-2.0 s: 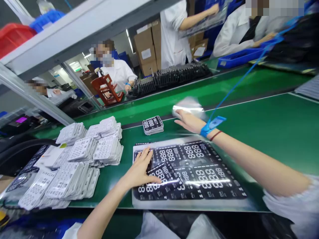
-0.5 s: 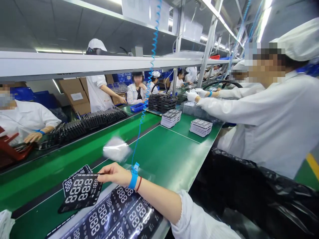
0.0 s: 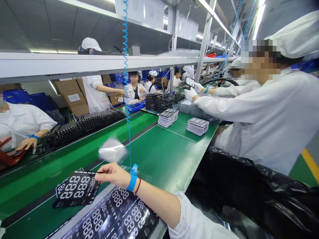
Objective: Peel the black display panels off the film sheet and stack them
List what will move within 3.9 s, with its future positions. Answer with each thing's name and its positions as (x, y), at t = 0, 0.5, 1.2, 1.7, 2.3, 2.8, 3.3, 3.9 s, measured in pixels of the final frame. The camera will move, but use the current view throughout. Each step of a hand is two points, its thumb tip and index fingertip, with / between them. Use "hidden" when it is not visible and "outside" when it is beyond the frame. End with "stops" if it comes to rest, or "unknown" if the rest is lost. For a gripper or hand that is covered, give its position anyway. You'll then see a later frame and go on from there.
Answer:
black display panel: (80, 188) (89, 177) (88, 178) (83, 197) (81, 199) (81, 200) (83, 203) (86, 205)
white plastic display frame: hidden (31, 214) (83, 202) (84, 197) (82, 197) (85, 199) (86, 203) (88, 197)
right hand: (96, 179)/(95, 179) (97, 177)/(97, 169) (97, 178)/(103, 175) (91, 193)/(102, 183) (91, 194)/(102, 185) (91, 195)/(101, 186) (85, 207)/(99, 192) (80, 220)/(93, 222)

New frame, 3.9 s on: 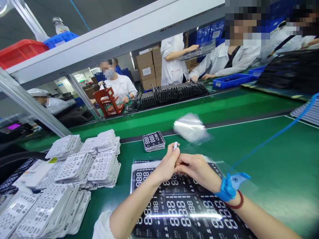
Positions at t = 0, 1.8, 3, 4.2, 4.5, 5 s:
black display panel: (177, 157) (182, 156) (158, 137) (152, 139) stops
white plastic display frame: (175, 151) (181, 158) (156, 139) (152, 141) hidden hidden
large clear film sheet: hidden hidden (191, 199) (191, 199) (190, 199) outside
small clear film piece: hidden (190, 132) (206, 125) (189, 126) hidden hidden
left hand: (178, 146)/(181, 146) (183, 167)/(193, 145) (155, 150)/(159, 128) outside/(152, 218) outside outside/(209, 211)
right hand: (172, 164)/(180, 172) (202, 135)/(207, 141) (231, 125)/(232, 132) (179, 134)/(179, 129) (186, 188)/(169, 158) outside

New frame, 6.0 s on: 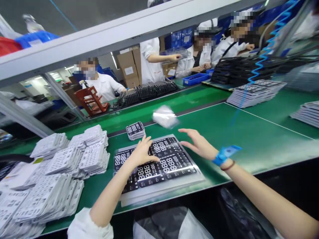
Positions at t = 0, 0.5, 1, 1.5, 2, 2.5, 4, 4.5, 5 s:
black display panel: (162, 145) (159, 149) (149, 138) (148, 132) (149, 131) (149, 133) (153, 138) (134, 124) (135, 128)
white plastic display frame: hidden (92, 158) (95, 158) (113, 134) (144, 134) (146, 135) (153, 138) (134, 127) (136, 131)
left hand: (159, 162)/(153, 141) (158, 164)/(151, 144) (101, 176)/(105, 144) (121, 143)/(112, 120) (136, 126)/(150, 124) (137, 125)/(151, 123) (155, 131)/(158, 132) (130, 120)/(130, 118) (133, 128)/(126, 120)
right hand: (181, 142)/(178, 133) (161, 140)/(166, 142) (154, 130)/(158, 133) (154, 129)/(156, 130) (156, 128)/(161, 128) (155, 130)/(161, 129) (148, 143)/(155, 146) (168, 117)/(170, 122) (170, 113)/(173, 116)

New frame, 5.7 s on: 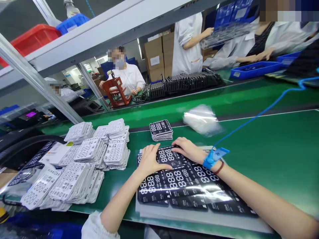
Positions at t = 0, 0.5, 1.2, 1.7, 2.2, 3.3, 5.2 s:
black display panel: (169, 156) (179, 153) (178, 156) (194, 137) (184, 132) (182, 139) hidden
white plastic display frame: (115, 150) (115, 150) (124, 141) (153, 142) (176, 139) (177, 138) hidden
left hand: (173, 168)/(160, 143) (151, 149)/(141, 136) (131, 158)/(129, 128) (146, 133)/(152, 128) (166, 125)/(188, 129) (166, 126)/(186, 125) unknown
right hand: (171, 148)/(172, 147) (189, 141)/(191, 147) (182, 146)/(186, 149) (199, 130)/(196, 132) (196, 133)/(202, 133) (193, 138)/(200, 138) (215, 118)/(218, 123)

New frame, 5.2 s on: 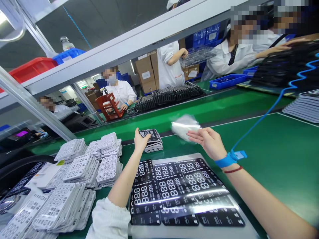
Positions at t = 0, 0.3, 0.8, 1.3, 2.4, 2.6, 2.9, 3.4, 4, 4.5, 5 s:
black display panel: hidden hidden (185, 168) (185, 168) (192, 159) (188, 162) (178, 154) (174, 145) (172, 148) (170, 150) (170, 152)
white plastic display frame: hidden hidden (107, 169) (107, 169) (107, 169) (109, 170) (111, 168) (125, 147) (163, 149) (165, 149) (166, 150)
right hand: (195, 128)/(200, 133) (200, 123)/(202, 128) (182, 144)/(181, 142) (188, 162)/(187, 159) (198, 148)/(198, 147) (193, 151)/(195, 151) (186, 151)/(188, 151) (182, 145)/(184, 144) (179, 147)/(188, 149) (178, 150)/(187, 151) (177, 151)/(187, 152)

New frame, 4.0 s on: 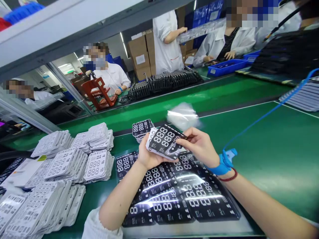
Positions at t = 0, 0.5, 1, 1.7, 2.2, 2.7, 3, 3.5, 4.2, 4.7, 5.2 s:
black display panel: (167, 141) (165, 144) (165, 145) (166, 148) (172, 150) (169, 152) (171, 153) (168, 151) (171, 147) (138, 122) (142, 127)
white plastic display frame: (158, 142) (159, 143) (161, 144) (164, 147) (171, 147) (168, 149) (170, 147) (166, 152) (170, 145) (139, 125) (143, 130)
left hand: (150, 131)/(170, 133) (148, 131)/(168, 129) (149, 131)/(168, 129) (164, 136)/(171, 136) unknown
right hand: (175, 140)/(185, 141) (174, 143)/(183, 143) (173, 144)/(183, 145) (167, 156)/(176, 152) (169, 161)/(175, 164) (169, 159)/(175, 163) (167, 163)/(176, 162) (168, 150)/(175, 155) (168, 152)/(176, 157) (197, 119)/(190, 121) (196, 116)/(192, 111)

